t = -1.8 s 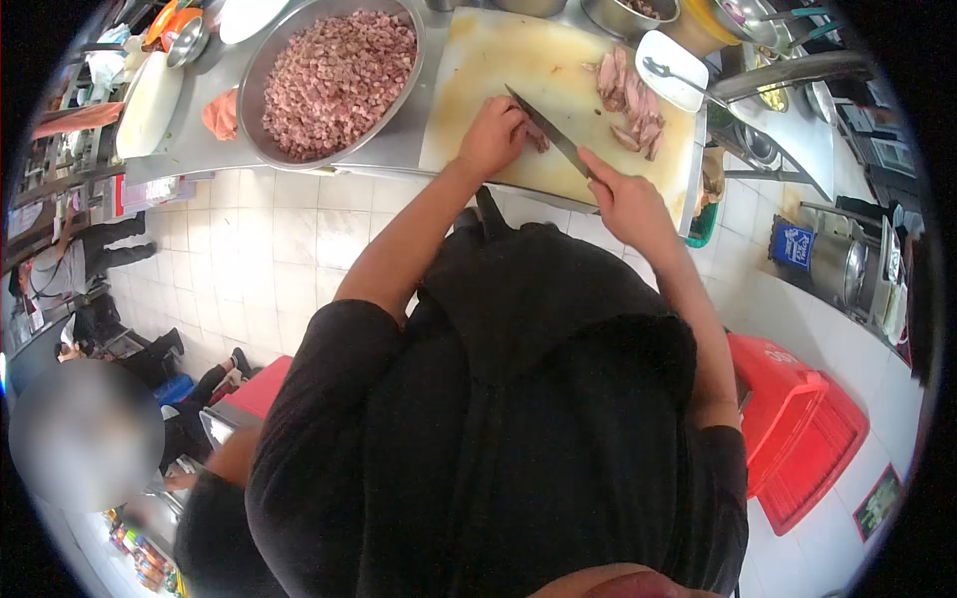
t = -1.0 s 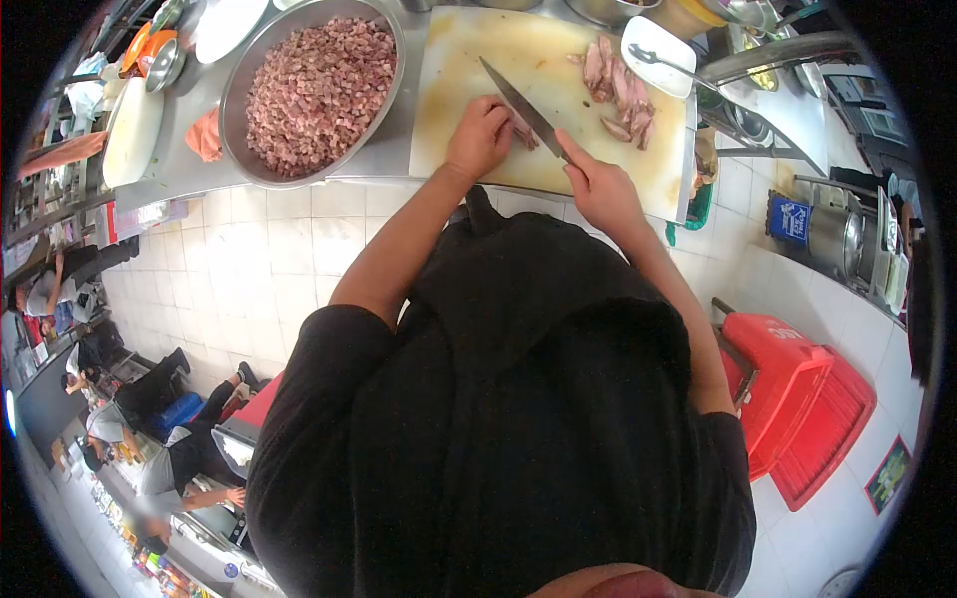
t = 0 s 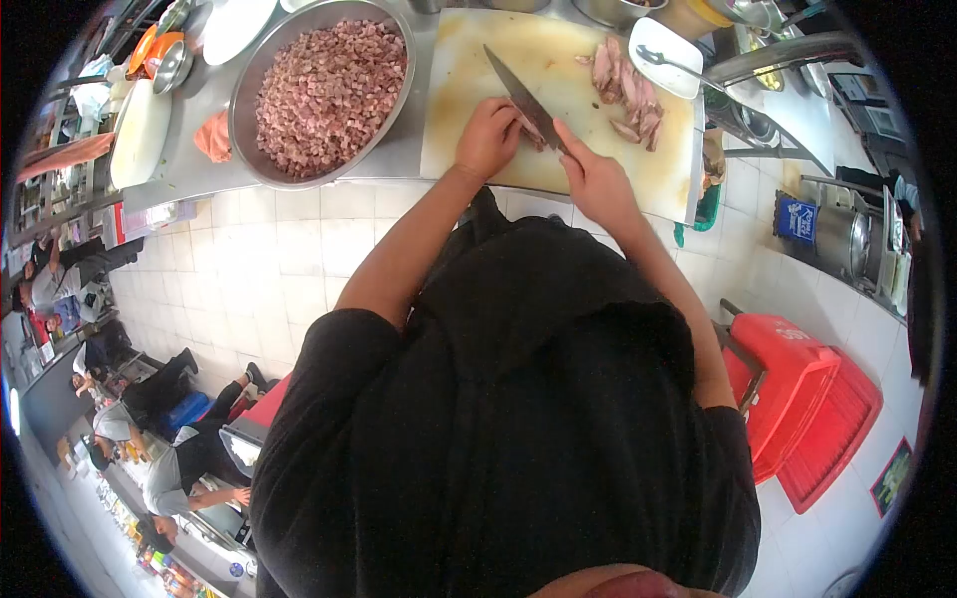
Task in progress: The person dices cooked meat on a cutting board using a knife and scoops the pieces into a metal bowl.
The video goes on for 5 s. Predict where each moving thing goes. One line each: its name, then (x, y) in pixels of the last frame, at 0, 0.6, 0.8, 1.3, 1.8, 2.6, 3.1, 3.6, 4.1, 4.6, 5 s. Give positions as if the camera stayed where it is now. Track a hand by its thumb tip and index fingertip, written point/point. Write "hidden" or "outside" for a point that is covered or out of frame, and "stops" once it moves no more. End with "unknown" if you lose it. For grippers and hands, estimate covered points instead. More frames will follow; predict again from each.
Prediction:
chef's knife: (534, 109) (527, 118) (523, 110) (560, 120) (593, 152) (610, 163) (589, 151) (579, 143) (577, 142) (575, 139) (590, 162)
small portion of cooked meat: (529, 132) (522, 131) (520, 128) (530, 121) (530, 122) (556, 145) (560, 143) (560, 140) (559, 136) stops
left hand: (518, 124)/(518, 116) (511, 123)/(514, 117) (513, 121)/(515, 119) (514, 118)/(514, 112) (539, 130)/(530, 124) (548, 161)/(559, 141) (558, 145)/(560, 141) stops
right hand: (564, 159)/(555, 120) (559, 172)/(550, 132) (546, 167)/(541, 128) (585, 182)/(582, 143) (609, 210)/(614, 173) (633, 222)/(634, 182) (629, 215)/(612, 172) (619, 205)/(605, 164) (615, 207)/(603, 167) (614, 200)/(601, 159) (627, 224)/(614, 182)

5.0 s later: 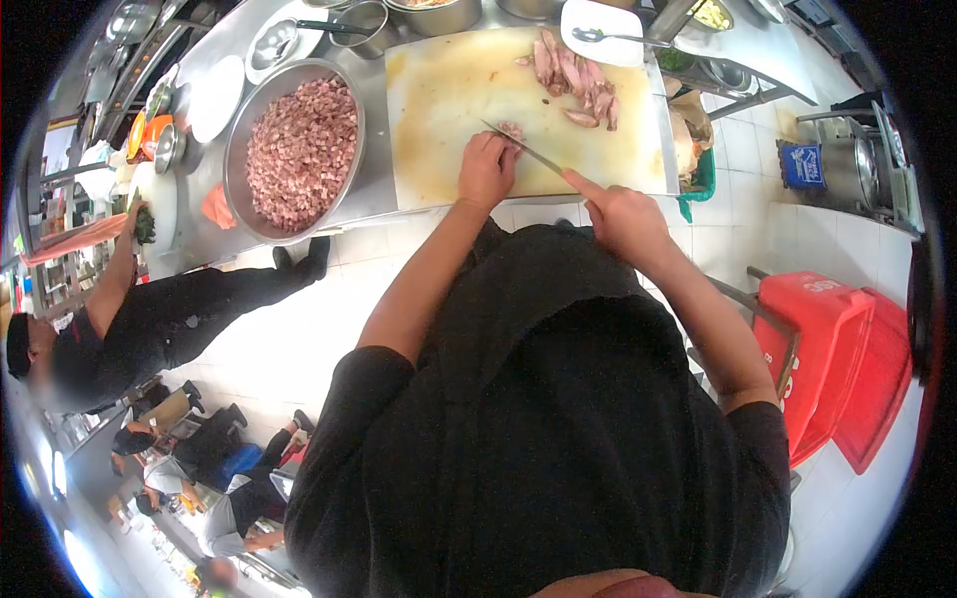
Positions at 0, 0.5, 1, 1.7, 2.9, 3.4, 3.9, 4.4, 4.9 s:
chef's knife: (538, 157) (517, 136) (504, 133) (499, 135) (521, 164) (506, 156) (487, 150) (487, 158) (492, 169)
left hand: (512, 151)/(509, 148) (509, 148)/(506, 145) (504, 151)/(505, 149) (501, 153)/(500, 152) (493, 160)/(493, 159) (488, 164)/(488, 160) (489, 163)/(488, 160) (484, 168)/(483, 166) (479, 172)/(479, 169)
right hand: (592, 207)/(566, 170) (565, 184)/(546, 151) (553, 181)/(534, 149) (548, 181)/(528, 147) (574, 209)/(549, 175) (562, 202)/(539, 168) (541, 197)/(520, 166) (543, 205)/(521, 172) (550, 212)/(522, 180)

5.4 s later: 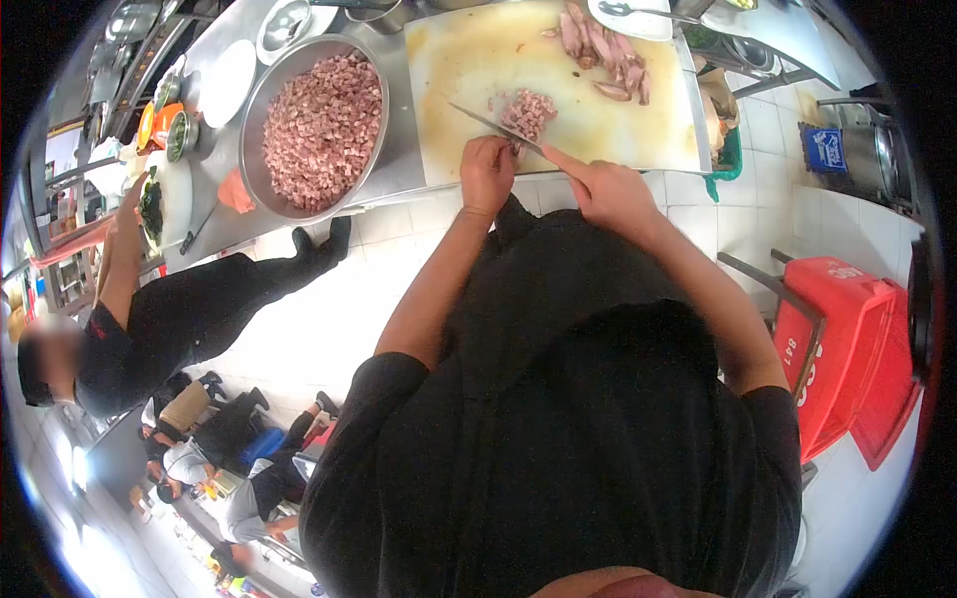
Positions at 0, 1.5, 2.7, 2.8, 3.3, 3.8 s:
chef's knife: (511, 135) (498, 140) (539, 117) (566, 122) (552, 147) (501, 131)
small portion of cooked meat: (526, 117) (524, 119) (522, 126) (519, 127) (528, 121) (478, 102)
left hand: (507, 149)/(505, 143) (491, 156)/(492, 150) (505, 152)/(490, 118) (505, 148)/(490, 114) (534, 126)/(525, 94) (493, 99)/(488, 84)
right hand: (574, 180)/(546, 147) (560, 186)/(534, 151) (582, 160)/(567, 127) (599, 171)/(599, 134) (562, 196)/(571, 167) (510, 180)/(520, 140)

